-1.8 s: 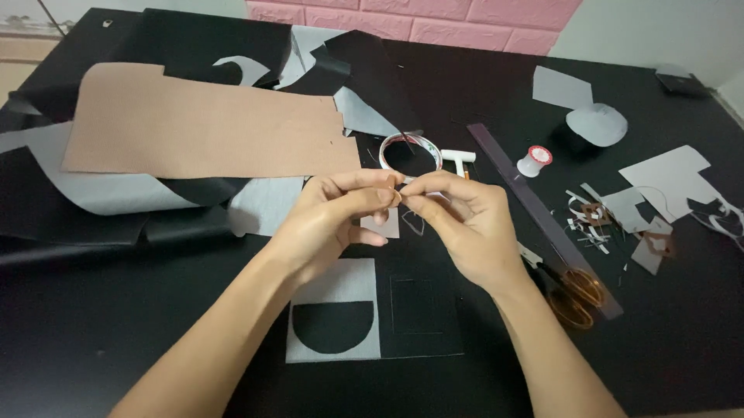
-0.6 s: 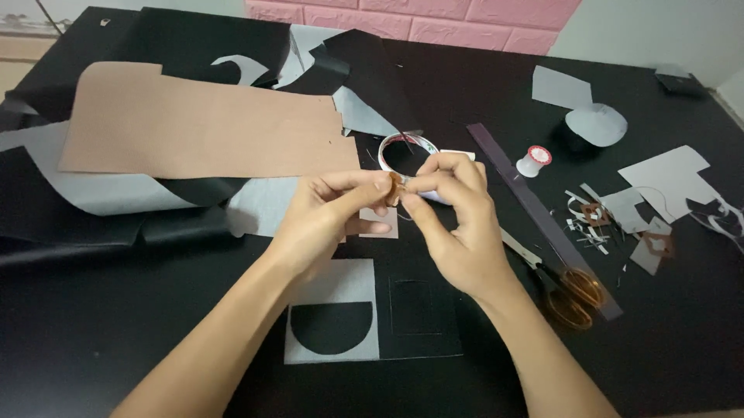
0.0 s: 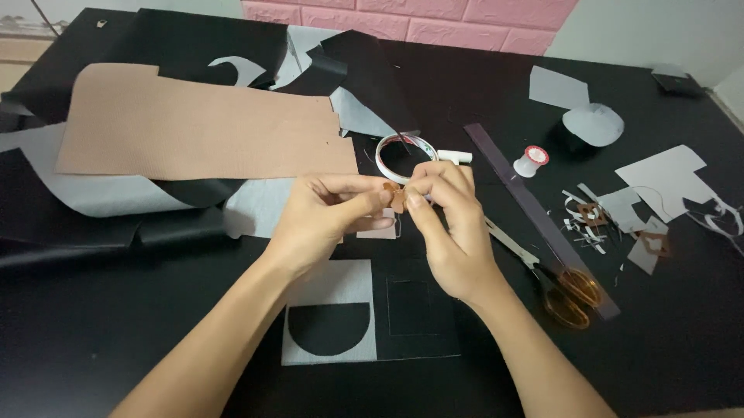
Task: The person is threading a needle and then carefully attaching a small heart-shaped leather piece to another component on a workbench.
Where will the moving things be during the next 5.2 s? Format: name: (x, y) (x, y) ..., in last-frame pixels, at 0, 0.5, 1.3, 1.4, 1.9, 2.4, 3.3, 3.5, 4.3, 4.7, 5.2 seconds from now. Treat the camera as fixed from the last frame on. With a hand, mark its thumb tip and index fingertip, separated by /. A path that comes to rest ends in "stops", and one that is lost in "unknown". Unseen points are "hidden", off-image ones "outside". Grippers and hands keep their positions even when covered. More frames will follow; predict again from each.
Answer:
small brown leather piece: (395, 196) (391, 192) (390, 190) (388, 191) (394, 204) (340, 160) (398, 200) (396, 203) (390, 193) (386, 186) (395, 190)
needle with white thread: (403, 192) (400, 190) (399, 189) (398, 188) (414, 192) (409, 187) (404, 221) (400, 222) (391, 203) (405, 214) (402, 207)
left hand: (398, 195)/(398, 183) (391, 189)/(391, 177) (397, 195)/(396, 181) (399, 198)/(397, 184) (398, 207)/(394, 197) (343, 165)/(336, 154) (402, 199)/(401, 181) (392, 195)/(398, 196) (392, 191)/(390, 181) (390, 184)/(386, 173) (398, 191)/(397, 178)
right hand: (411, 194)/(402, 218) (404, 195)/(398, 205) (418, 183)/(407, 179) (403, 195)/(398, 182) (433, 178)/(419, 187) (468, 160)/(460, 158) (409, 195)/(399, 187) (408, 199)/(395, 192) (398, 208)/(387, 206) (440, 181)/(424, 153) (417, 196)/(402, 187)

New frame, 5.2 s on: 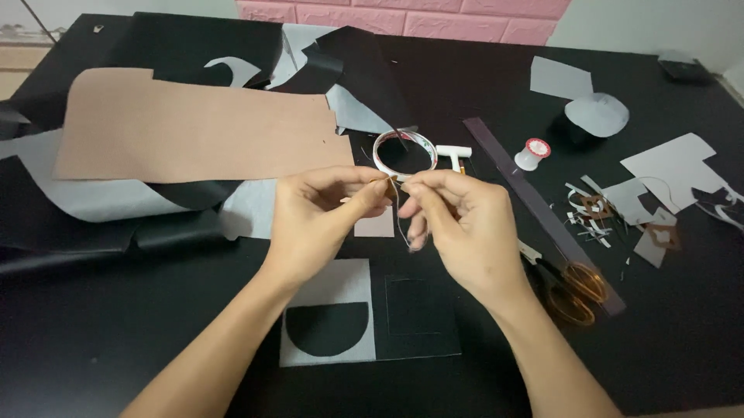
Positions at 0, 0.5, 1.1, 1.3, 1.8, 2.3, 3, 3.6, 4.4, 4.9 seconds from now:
left hand: (393, 186)/(391, 173) (390, 189)/(385, 173) (393, 192)/(385, 178) (394, 192)/(388, 175) (388, 190)/(386, 175) (377, 193)/(386, 182) (384, 186)/(386, 174) (384, 189)/(384, 178) (378, 196)/(392, 186) (381, 198)/(401, 190)

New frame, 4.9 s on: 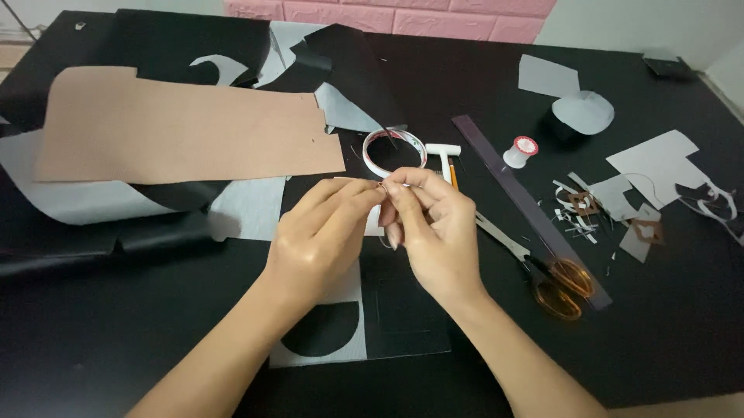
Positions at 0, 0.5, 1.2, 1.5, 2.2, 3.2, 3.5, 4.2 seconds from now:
needle with white thread: (384, 192) (382, 190) (381, 196) (381, 201) (381, 219) (371, 195) stops
left hand: (370, 198)/(390, 189) (371, 188)/(370, 170) (377, 190)/(377, 179) (373, 197)/(378, 188) (373, 200)/(390, 193) (360, 185)/(366, 176) (358, 185)/(365, 184) (363, 187)/(366, 178)
right hand: (393, 187)/(376, 183) (394, 183)/(376, 175) (392, 188)/(378, 181) (392, 191)/(377, 185) (397, 189)/(378, 189) (382, 199)/(367, 194) stops

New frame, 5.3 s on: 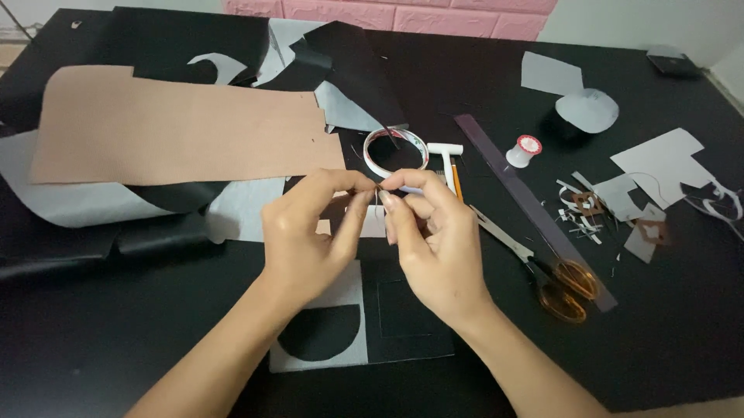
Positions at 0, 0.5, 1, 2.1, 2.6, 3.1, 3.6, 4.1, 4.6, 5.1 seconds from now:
small brown leather piece: (378, 189) (372, 179) (365, 176) (356, 188) (362, 188) (379, 199) (381, 199) (382, 199) (371, 196) (349, 177)
needle with white thread: (378, 200) (377, 191) (376, 190) (372, 199) (374, 189) (386, 205) (389, 194) (390, 197) (412, 202) (426, 189)
left hand: (366, 192)/(375, 186) (360, 179)/(374, 184) (355, 179)/(365, 180) (363, 192)/(373, 190) (370, 197)/(378, 188) (378, 192)/(384, 183) (380, 191)/(386, 188) (387, 198)/(386, 184) (373, 196)/(374, 183) (351, 174)/(351, 161)
right hand: (393, 202)/(380, 186) (387, 194)/(373, 172) (387, 196)/(367, 196) (389, 200)/(373, 201) (387, 196)/(370, 179) (392, 191)/(380, 182) (396, 187)/(389, 193) (410, 176)/(397, 191) (486, 140)/(484, 149) (521, 149)/(508, 138)

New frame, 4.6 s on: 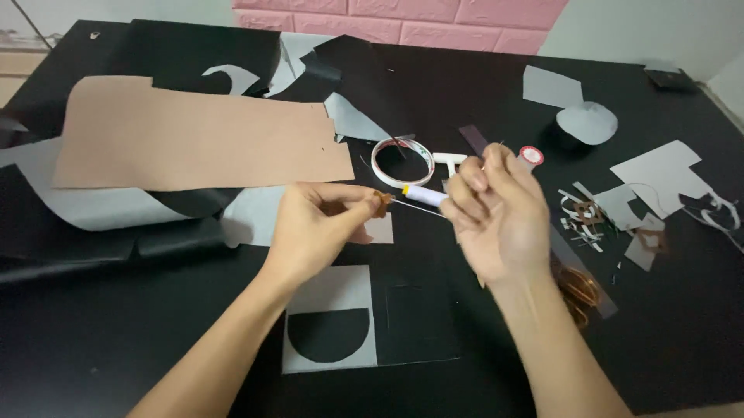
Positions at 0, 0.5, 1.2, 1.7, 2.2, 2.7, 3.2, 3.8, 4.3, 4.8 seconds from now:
small brown leather piece: (381, 203) (361, 184) (388, 199) (390, 201) (389, 200) (381, 191) (380, 193) (373, 183) (384, 184) (309, 144)
needle with white thread: (421, 209) (433, 197) (416, 224) (407, 228) (405, 229) (409, 224) (413, 225) (408, 195) (392, 194) (370, 166)
left hand: (384, 203)/(384, 190) (364, 181)/(362, 169) (390, 197)/(392, 182) (390, 199)/(394, 189) (392, 200)/(394, 185) (385, 193)/(386, 177) (384, 191)/(384, 179) (378, 187)/(377, 170) (383, 191)/(386, 173) (309, 141)/(306, 126)
right hand: (493, 151)/(491, 159) (525, 159)/(513, 149) (406, 198)/(395, 190) (402, 200)/(394, 196) (403, 201)/(392, 189) (430, 189)/(413, 184) (450, 185)/(436, 181) (445, 181)/(447, 155) (403, 202)/(388, 195) (433, 206)/(409, 201)

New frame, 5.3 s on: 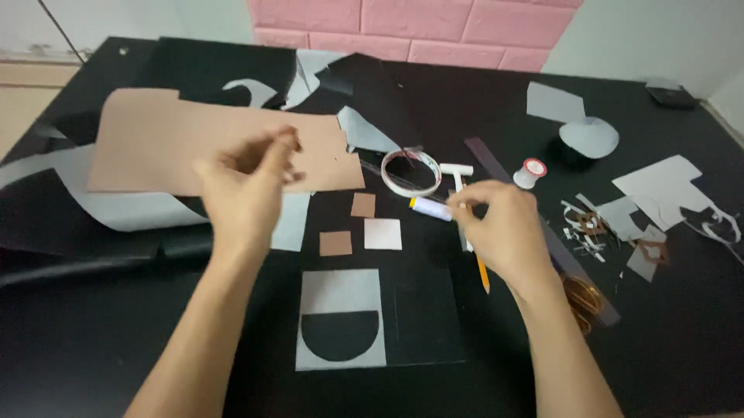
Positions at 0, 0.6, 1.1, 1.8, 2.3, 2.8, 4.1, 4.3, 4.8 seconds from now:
small brown leather piece: (292, 137) (379, 186) (318, 155) (365, 196) (368, 201) (388, 205) stops
needle with white thread: (384, 173) (397, 196) (400, 164) (448, 176) (449, 177) (405, 223) (404, 207) stops
left hand: (299, 134)/(291, 126) (372, 189)/(378, 181) (310, 159)/(315, 147) (366, 192)/(369, 189) (367, 197)/(373, 194) (396, 208)/(391, 194) stops
right hand: (457, 210)/(446, 200) (408, 210)/(400, 205) (478, 177)/(469, 173) (546, 148)/(546, 141) (577, 142)/(571, 134) (421, 218)/(412, 217) (418, 220)/(404, 231) (416, 214)/(401, 221) (409, 224)/(398, 196)

